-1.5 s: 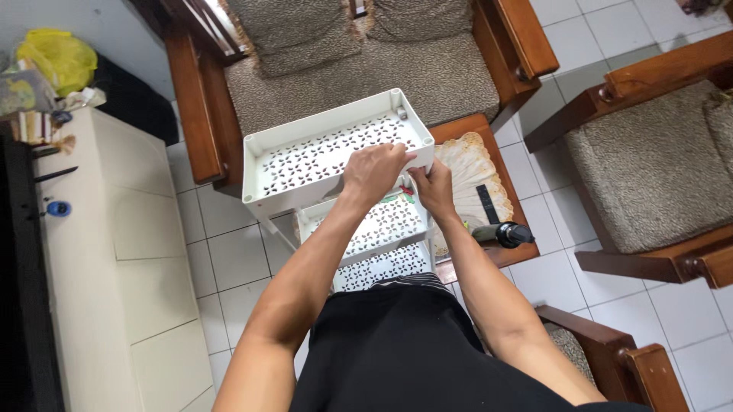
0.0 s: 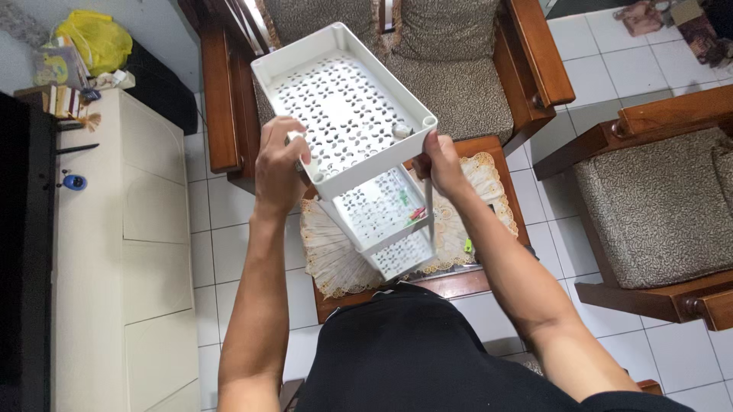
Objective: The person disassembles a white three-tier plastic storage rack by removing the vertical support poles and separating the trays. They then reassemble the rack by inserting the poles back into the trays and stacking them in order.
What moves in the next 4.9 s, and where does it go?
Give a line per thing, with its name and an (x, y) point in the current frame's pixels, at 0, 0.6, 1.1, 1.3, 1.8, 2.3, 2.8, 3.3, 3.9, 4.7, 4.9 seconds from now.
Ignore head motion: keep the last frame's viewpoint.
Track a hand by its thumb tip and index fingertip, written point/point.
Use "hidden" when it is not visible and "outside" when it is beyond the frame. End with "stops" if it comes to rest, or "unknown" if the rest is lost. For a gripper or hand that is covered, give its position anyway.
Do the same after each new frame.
white perforated plastic tray: (341, 109) (351, 127) (353, 122) (355, 122) (356, 122) (358, 123) (357, 122) (348, 124) (361, 158) (381, 167) (400, 165)
white tiered plastic storage rack: (379, 212) (383, 228) (382, 226) (384, 225) (381, 227) (384, 228) (386, 222) (382, 224) (352, 219) stops
white plastic support pole: (429, 189) (427, 216) (425, 225) (426, 226) (428, 214) (430, 201) (432, 188) (422, 212) hidden hidden hidden
left hand: (311, 153)/(304, 159) (361, 181)/(350, 167) (399, 171)/(379, 165) (398, 172)/(379, 166) (395, 186)/(374, 167) (387, 178)/(381, 166) (389, 169)/(375, 157) (370, 195)/(362, 191) (385, 244)/(384, 245) (291, 133)/(311, 134) (316, 144)/(339, 147)
right hand: (437, 132)/(420, 160) (432, 160)/(422, 182) (403, 167)/(402, 167) (401, 169)/(400, 168) (396, 171)/(397, 172) (399, 169)/(401, 167) (420, 171)/(421, 188) (424, 196)/(422, 221) (435, 206)/(406, 206) (437, 201)/(425, 176) (461, 197)/(445, 158)

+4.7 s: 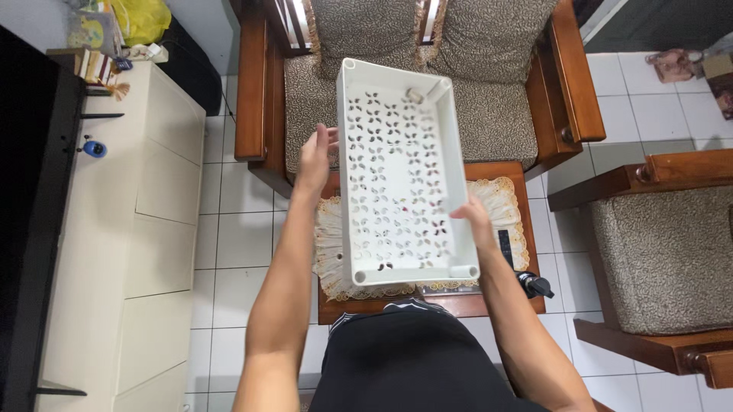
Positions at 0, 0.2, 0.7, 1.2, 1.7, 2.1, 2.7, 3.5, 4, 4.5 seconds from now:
white perforated plastic tray: (403, 174) (424, 174) (323, 187) (156, 373) outside outside outside outside outside hidden
left hand: (322, 127)/(338, 132) (344, 141)/(363, 148) (280, 270)/(269, 229) outside outside outside outside outside (280, 337)/(266, 327) (334, 301)/(325, 299)
right hand: (454, 215)/(444, 189) (481, 214)/(469, 174) (404, 215)/(382, 168) (229, 340)/(210, 329) outside outside outside outside (292, 330)/(290, 329) (407, 258)/(403, 261)

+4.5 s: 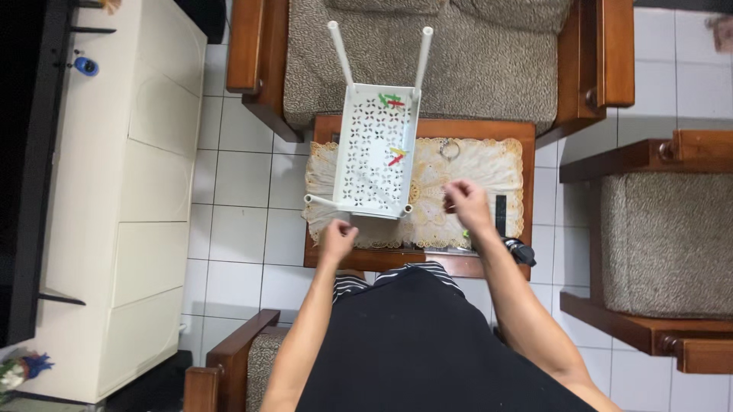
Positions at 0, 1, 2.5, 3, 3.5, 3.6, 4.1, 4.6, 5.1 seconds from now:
white tiered plastic storage rack: (378, 151) (361, 138) (375, 49) (410, 42) (373, 26) (374, 23) (422, 106) (409, 166) (408, 111)
white plastic support pole: (408, 209) (384, 133) outside outside outside outside outside outside outside
left hand: (356, 228)/(347, 226) (405, 197)/(393, 196) (370, 84)/(396, 114) (371, 75)/(400, 119) (376, 54)/(403, 93) (393, 67)/(381, 69) (419, 111)/(354, 66) (295, 57)/(326, 102) (345, 33)/(346, 84)
right hand: (448, 185)/(443, 189) (377, 111)/(370, 133) outside outside outside outside outside outside outside

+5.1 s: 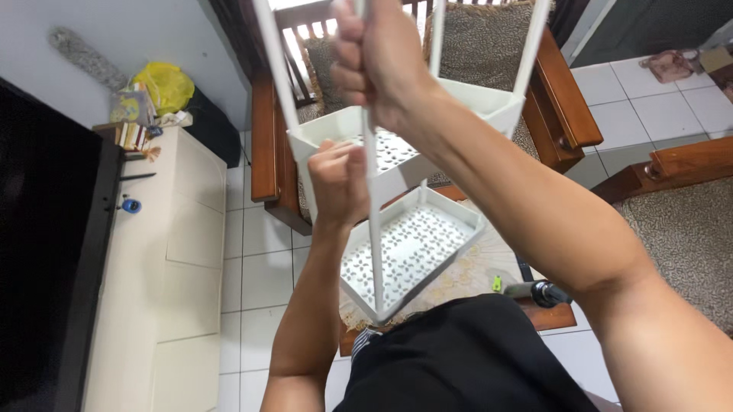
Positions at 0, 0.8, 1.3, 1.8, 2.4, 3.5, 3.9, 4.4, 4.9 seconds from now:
white tiered plastic storage rack: (407, 189) (387, 201) (375, 211) (383, 213) (358, 194) (396, 193) (389, 234) (368, 307) outside
white plastic support pole: (365, 74) (380, 91) (359, 92) (353, 87) (371, 80) (410, 60) (527, 59) (483, 61) (307, 220)
left hand: (358, 146)/(360, 177) (357, 173)/(354, 186) (342, 162)/(343, 186) (324, 191)/(339, 202) (360, 152)/(358, 177) (380, 160)/(372, 182) (358, 222)/(331, 230) (339, 404)/(312, 396) outside
right hand: outside/(373, 44) (351, 55)/(392, 101) (367, 27)/(358, 83) (393, 11)/(379, 106) (376, 12)/(364, 74) outside/(388, 4) outside (471, 65)/(463, 55) (314, 218)/(311, 220)

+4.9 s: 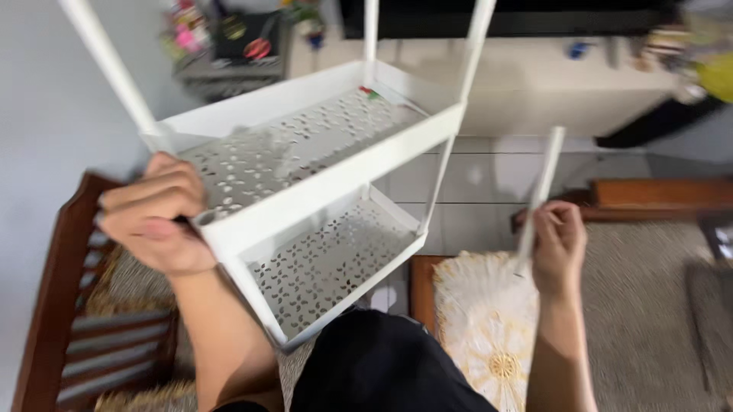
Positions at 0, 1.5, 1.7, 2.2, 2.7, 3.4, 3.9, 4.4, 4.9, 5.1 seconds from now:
white tiered plastic storage rack: (321, 189) hidden (225, 328) outside outside outside outside (637, 314) (692, 307) (691, 273)
white plastic support pole: (541, 200) (343, 151) (299, 167) hidden hidden hidden hidden hidden hidden hidden
white plastic support pole: (478, 46) (478, 46) (478, 46) (478, 46) (478, 46) (478, 46) (478, 46) outside outside outside
right hand: (540, 209)/(538, 207) (337, 164)/(346, 170) (277, 185)/(291, 191) outside outside outside outside outside outside outside

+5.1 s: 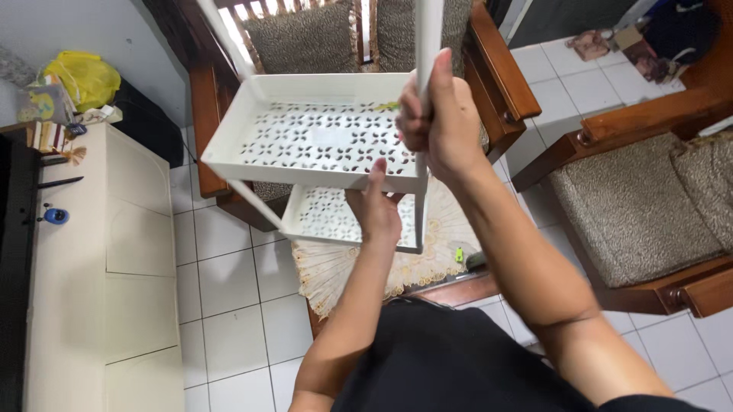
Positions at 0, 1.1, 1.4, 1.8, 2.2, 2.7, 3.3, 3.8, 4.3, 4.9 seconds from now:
white tiered plastic storage rack: (330, 160) (399, 166) (371, 156) (412, 168) (391, 200) (273, 296) outside outside outside outside
white plastic support pole: (426, 74) (367, 89) (413, 98) (491, 78) (620, 92) (418, 101) (292, 323) outside outside outside
left hand: (378, 168)/(369, 163) (374, 177)/(400, 201) (380, 180)/(405, 183) (387, 207)/(408, 221) (356, 246)/(385, 257) (314, 367)/(322, 346) outside outside outside outside
right hand: (451, 55)/(423, 118) (389, 82)/(380, 142) (413, 127)/(391, 154) (502, 59)/(484, 117) (616, 88)/(562, 120) (423, 129)/(409, 130) (291, 325)/(283, 327) outside outside outside

